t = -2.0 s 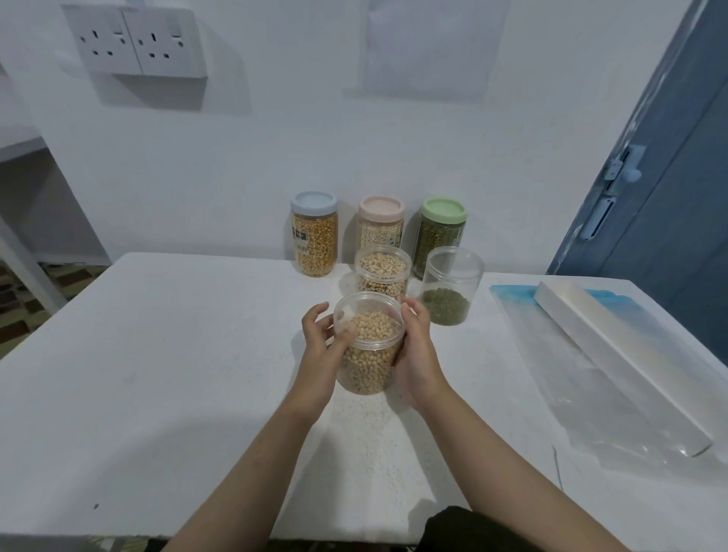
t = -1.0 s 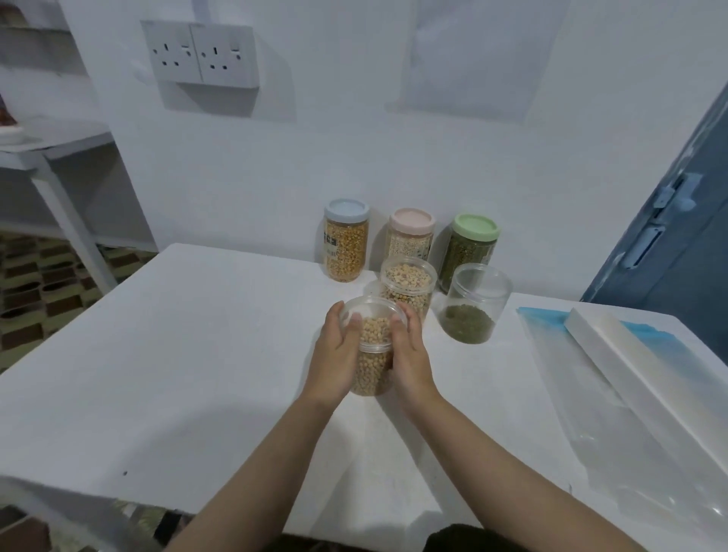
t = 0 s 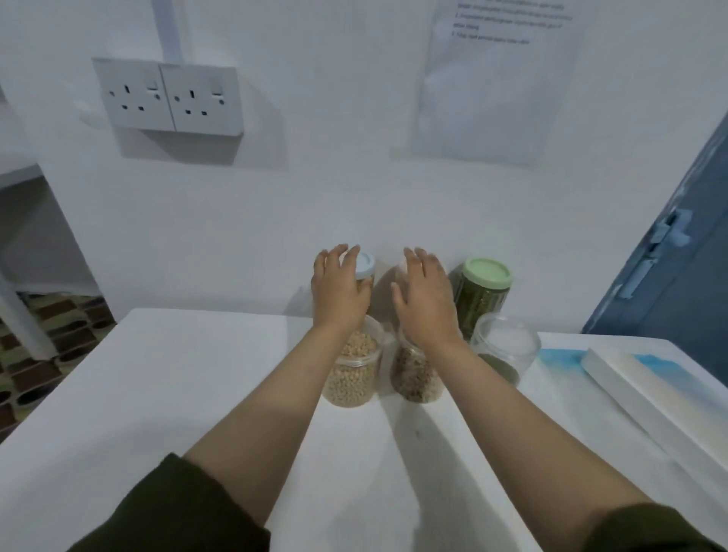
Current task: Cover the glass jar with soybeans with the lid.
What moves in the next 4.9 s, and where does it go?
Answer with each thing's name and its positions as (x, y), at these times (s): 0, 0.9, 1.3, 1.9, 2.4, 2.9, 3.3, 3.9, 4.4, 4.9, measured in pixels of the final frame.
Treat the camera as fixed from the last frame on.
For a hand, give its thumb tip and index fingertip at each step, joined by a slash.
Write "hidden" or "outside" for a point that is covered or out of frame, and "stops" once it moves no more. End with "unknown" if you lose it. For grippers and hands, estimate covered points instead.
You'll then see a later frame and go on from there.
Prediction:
clear-lidded jar of soybeans: (353, 364) (353, 364) (353, 364) (353, 364) (353, 364) (358, 347) (358, 339) stops
clear-lidded jar of pale beans: (417, 366) (417, 366) (417, 366) (417, 366) (417, 366) (420, 348) (419, 344) (424, 336) (424, 340) (421, 345)
clear-lidded jar of mung beans: (503, 351) (503, 351) (503, 351) (503, 351) (503, 351) (503, 351) (503, 351) (491, 354) (483, 349) (490, 350)
left hand: (364, 276)/(353, 246) (392, 283)/(384, 250) (466, 290)/(458, 254) (433, 283)/(439, 258) (409, 333)/(397, 311) (362, 358)/(360, 321) (368, 351)/(367, 313) (439, 348)/(432, 316) (444, 350)/(437, 317) (587, 460)/(565, 408)
right hand: (398, 283)/(410, 253) (407, 287)/(419, 248) (483, 289)/(489, 253) (488, 300)/(482, 269) (441, 332)/(443, 291) (414, 359)/(412, 325) (413, 354)/(414, 318) (486, 363)/(495, 328) (478, 362)/(487, 323) (628, 456)/(635, 409)

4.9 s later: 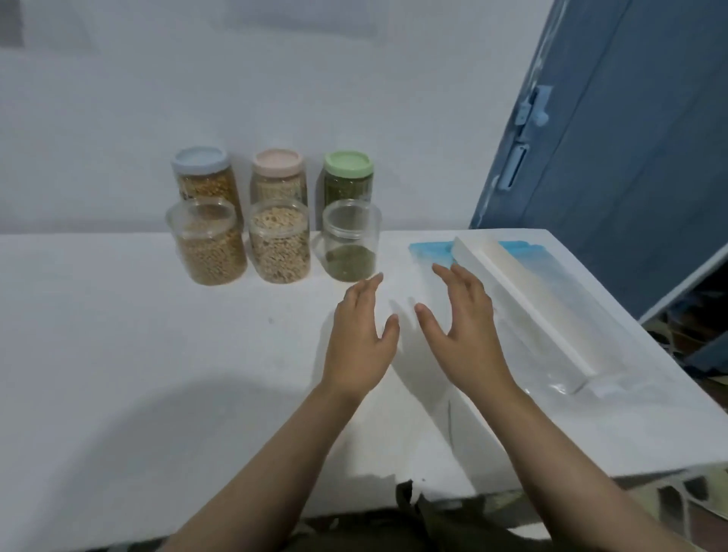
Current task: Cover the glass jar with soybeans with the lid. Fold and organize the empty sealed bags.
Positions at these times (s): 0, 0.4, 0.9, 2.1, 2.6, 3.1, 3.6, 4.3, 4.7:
long white box tray: (526, 307) (526, 307) (533, 300) (570, 293) (582, 301) stops
clear zip bags with blue seals: (518, 330) (518, 330) (501, 329) (462, 325) (455, 331) (459, 341) (459, 334) (462, 285) (465, 281)
left hand: (392, 313)/(379, 272) (502, 334)/(447, 313) (526, 346)/(482, 308) (438, 358)/(411, 317) (442, 370)/(421, 322) (428, 370)/(419, 342) (416, 359)/(399, 331) (407, 277)/(384, 265) (450, 263)/(430, 215)
right hand: (420, 303)/(435, 263) (535, 338)/(546, 290) (562, 342)/(575, 304) (582, 325)/(581, 291) (529, 365)/(537, 334) (536, 373)/(533, 330) (569, 347)/(557, 324) (564, 284)/(613, 244) (536, 260)/(550, 227)

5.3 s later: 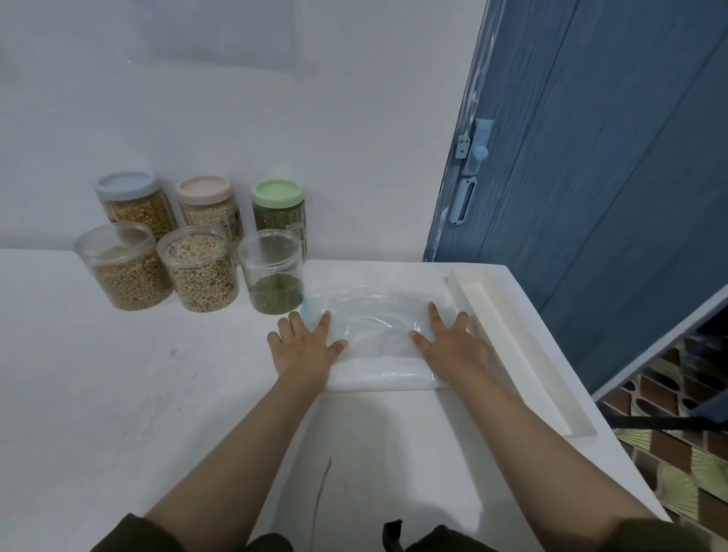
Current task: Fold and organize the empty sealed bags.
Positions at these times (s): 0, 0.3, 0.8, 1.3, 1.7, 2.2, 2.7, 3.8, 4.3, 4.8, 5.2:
clear zip bags with blue seals: (381, 339) (385, 339) (377, 344) (377, 346) (379, 342) (379, 346) (377, 351) (379, 342) (385, 357) stops
left hand: (341, 333)/(322, 305) (342, 327)/(325, 291) (367, 325)/(350, 296) (368, 330)/(351, 300) (359, 310)/(348, 283) (354, 344)/(340, 316) (305, 393)/(331, 334) (310, 324)/(281, 311) (316, 335)/(308, 309) (332, 344)/(304, 315) (371, 343)/(362, 316)
right hand: (417, 329)/(436, 299) (420, 312)/(443, 286) (381, 326)/(385, 298) (379, 332)/(384, 304) (392, 315)/(400, 285) (406, 345)/(410, 315) (412, 342)/(409, 318) (446, 351)/(483, 306) (456, 336)/(483, 303) (446, 342)/(445, 317) (428, 351)/(412, 326)

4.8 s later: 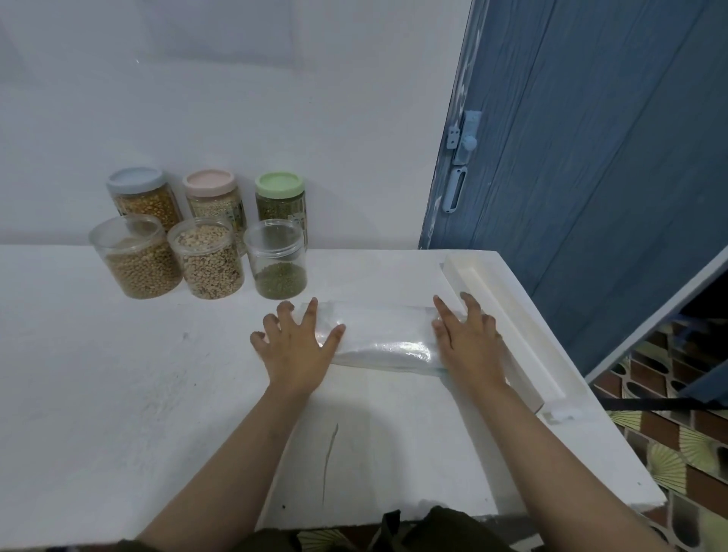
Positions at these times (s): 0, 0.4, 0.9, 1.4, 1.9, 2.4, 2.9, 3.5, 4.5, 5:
long white box tray: (507, 330) (507, 330) (507, 330) (461, 300) (417, 291) (409, 300) stops
clear zip bags with blue seals: (383, 337) (387, 339) (388, 340) (391, 339) (392, 343) (393, 348) (391, 364) (391, 367) (390, 368) (420, 300)
left hand: (335, 323)/(308, 298) (371, 320)/(362, 298) (373, 329)/(362, 316) (381, 325)/(369, 304) (383, 332)/(367, 315) (377, 321)/(361, 306) (365, 332)/(357, 347) (366, 338)/(359, 343) (366, 340)/(355, 308) (395, 259)/(376, 225)
right hand: (440, 319)/(439, 297) (424, 328)/(409, 306) (421, 308)/(431, 281) (432, 293)/(429, 266) (416, 287)/(410, 265) (430, 310)/(424, 307) (405, 321)/(404, 315) (408, 329)/(409, 329) (403, 328)/(412, 287) (426, 252)/(468, 201)

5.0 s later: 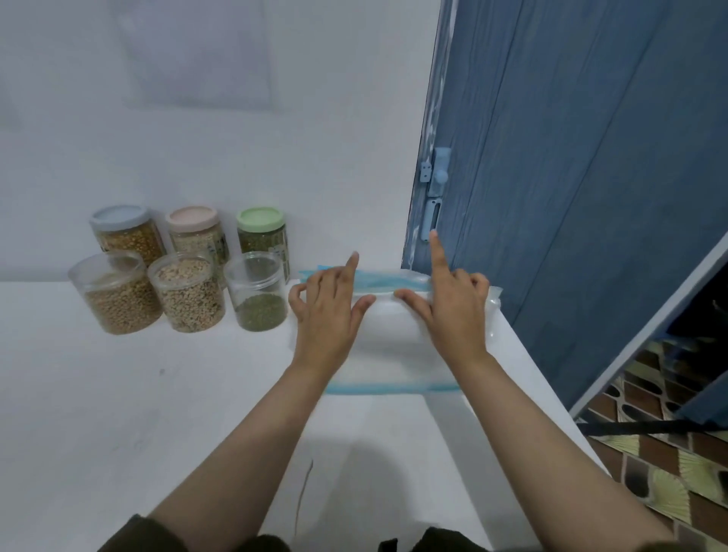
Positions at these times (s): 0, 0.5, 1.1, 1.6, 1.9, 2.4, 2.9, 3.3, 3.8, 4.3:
clear zip bags with blue seals: (392, 330) (390, 321) (370, 314) (363, 339) (367, 352) (398, 312) (398, 299) (395, 307) (394, 321) (397, 317)
left hand: (367, 290)/(349, 258) (363, 326)/(335, 290) (368, 287)/(283, 256) (359, 312)/(276, 269) (353, 313)/(274, 276) (408, 307)/(381, 231) (396, 304)/(379, 252) (391, 312)/(377, 257) (384, 304)/(371, 292) (381, 325)/(378, 317)
right hand: (396, 283)/(434, 233) (414, 272)/(456, 247) (394, 296)/(430, 253) (371, 353)/(398, 287) (367, 371)/(408, 281) (401, 334)/(402, 244) (406, 312)/(400, 229) (400, 320)/(399, 247) (405, 302)/(427, 277) (417, 300)/(412, 297)

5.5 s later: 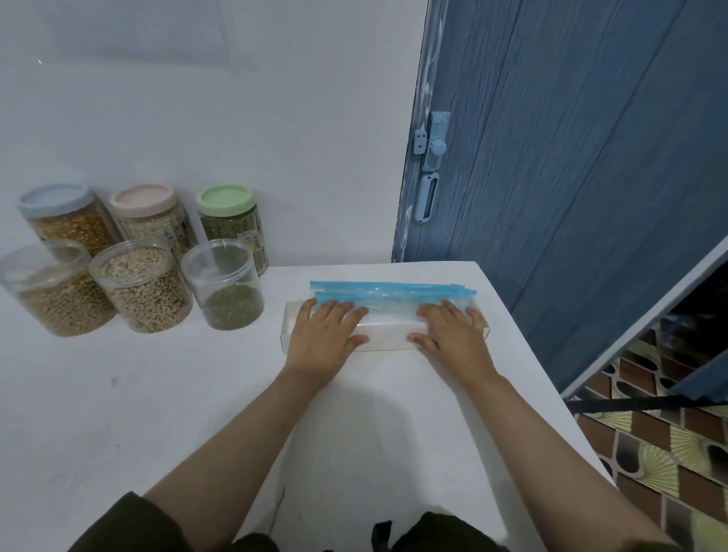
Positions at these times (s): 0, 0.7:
long white box tray: (386, 332) (363, 292)
clear zip bags with blue seals: (390, 310) (367, 277)
left hand: (364, 332)/(360, 305) (343, 296)/(324, 270)
right hand: (411, 331)/(418, 312) (387, 291)/(390, 273)

